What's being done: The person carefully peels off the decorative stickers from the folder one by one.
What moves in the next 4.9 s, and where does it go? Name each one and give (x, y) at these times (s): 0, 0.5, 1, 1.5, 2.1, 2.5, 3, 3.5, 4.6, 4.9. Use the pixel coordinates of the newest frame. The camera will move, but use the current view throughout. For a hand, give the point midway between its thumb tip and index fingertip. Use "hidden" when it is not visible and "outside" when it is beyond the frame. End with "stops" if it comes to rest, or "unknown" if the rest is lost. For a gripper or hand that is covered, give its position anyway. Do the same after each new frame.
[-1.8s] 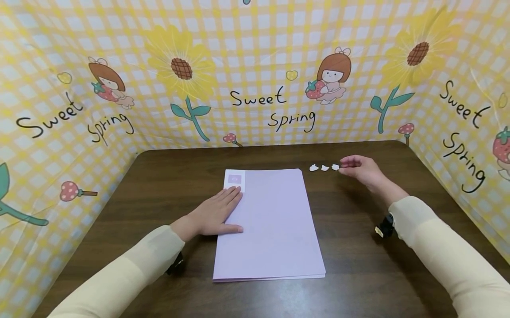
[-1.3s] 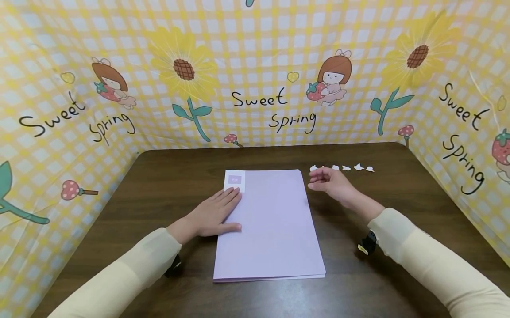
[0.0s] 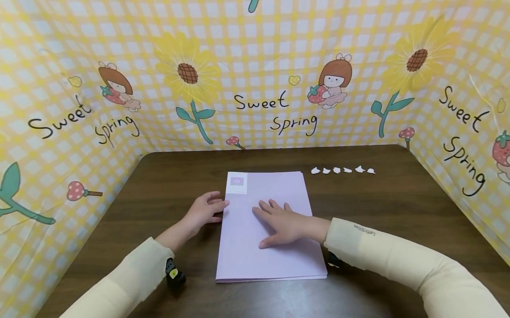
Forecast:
lilac folder: (271, 223) (271, 224) (270, 222) (269, 218) (273, 215) (279, 212) (285, 205) (284, 193) (267, 217) (266, 218)
left hand: (217, 196) (216, 194) (221, 192) (218, 175) (231, 176) (240, 171) (250, 165) (254, 158) (259, 182) (241, 188)

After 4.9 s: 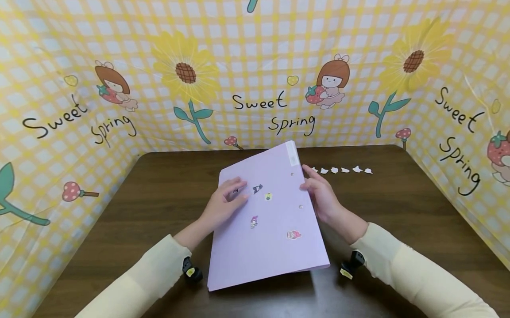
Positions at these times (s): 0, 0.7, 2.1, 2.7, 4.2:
small yellow and white sticker: (269, 197) (273, 203) (273, 209) stops
dark cartoon sticker with white back: (257, 188) (263, 193) (263, 202) stops
left hand: (239, 188) (219, 199) (214, 201) (212, 202) (227, 215)
right hand: (293, 175) (296, 186) (294, 197) (293, 198) (272, 197)

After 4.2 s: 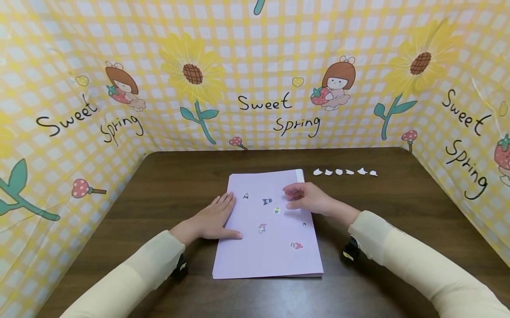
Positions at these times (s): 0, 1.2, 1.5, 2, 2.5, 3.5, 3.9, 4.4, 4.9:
right hand: (276, 197) (266, 212) stops

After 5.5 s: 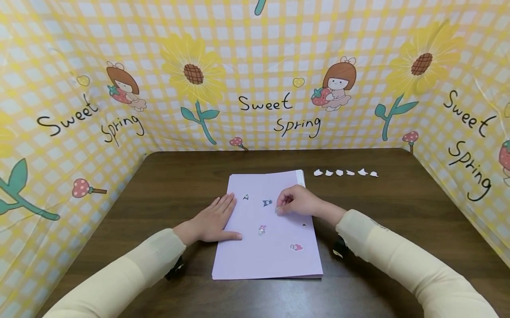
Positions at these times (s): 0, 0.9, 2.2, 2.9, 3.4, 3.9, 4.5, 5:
small yellow and white sticker: (278, 211) (305, 189) (320, 180) (319, 181) (319, 180) hidden hidden (319, 181)
right hand: (270, 209) (295, 190) (311, 181) (310, 181) (310, 181) (305, 180) (281, 190) (262, 196)

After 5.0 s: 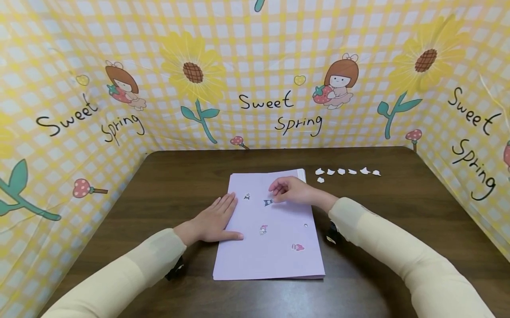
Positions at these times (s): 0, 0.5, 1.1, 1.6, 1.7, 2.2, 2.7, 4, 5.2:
dark cartoon sticker with white back: (269, 201) (267, 202) (268, 202) (267, 203) (267, 203) (267, 203) (267, 202) (275, 195) (314, 180)
right hand: (263, 196) (259, 201) (258, 202) (258, 202) (258, 202) (259, 203) (258, 200) (267, 194) (307, 178)

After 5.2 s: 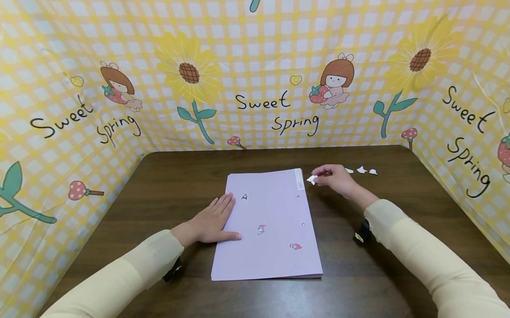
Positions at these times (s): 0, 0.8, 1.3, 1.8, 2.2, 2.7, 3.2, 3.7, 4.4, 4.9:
dark cartoon sticker with white back: (312, 179) (329, 180) stops
right hand: (304, 177) (321, 177) (320, 179) (320, 180) (320, 181) (320, 180) (321, 179) (314, 173) (286, 201) (280, 232)

